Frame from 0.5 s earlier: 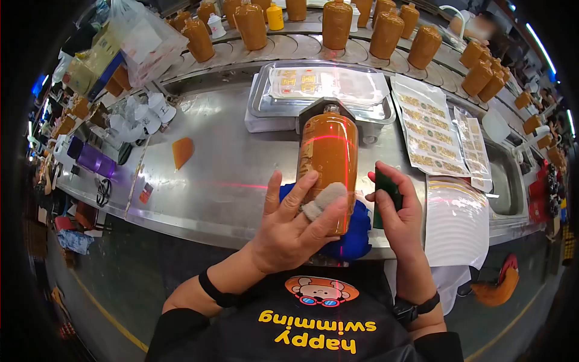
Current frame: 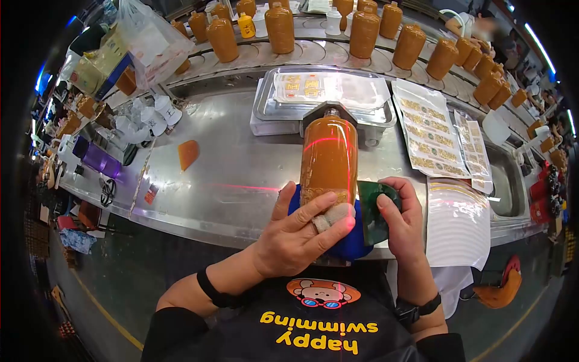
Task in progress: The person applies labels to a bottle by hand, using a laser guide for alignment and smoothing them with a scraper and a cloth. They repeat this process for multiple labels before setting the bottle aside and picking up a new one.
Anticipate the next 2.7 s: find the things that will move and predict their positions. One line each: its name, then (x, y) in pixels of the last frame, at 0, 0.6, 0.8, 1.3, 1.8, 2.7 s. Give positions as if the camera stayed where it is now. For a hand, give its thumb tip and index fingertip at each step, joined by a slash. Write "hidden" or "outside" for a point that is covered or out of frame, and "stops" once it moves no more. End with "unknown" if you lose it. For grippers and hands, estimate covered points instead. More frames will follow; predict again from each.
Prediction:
dark green scraper: (375, 210) (368, 224) (367, 223) (349, 206) (342, 194) (368, 185)
left hand: (330, 243)/(346, 220) (337, 235)/(338, 200) (336, 236)/(341, 204) (320, 236)/(324, 211) (316, 228)/(297, 180) (323, 231)/(297, 170)
right hand: (379, 197)/(380, 183) (365, 211)/(363, 197) (367, 210)/(365, 198) (354, 219)/(357, 205) (354, 209)/(352, 193) (361, 178)/(366, 174)

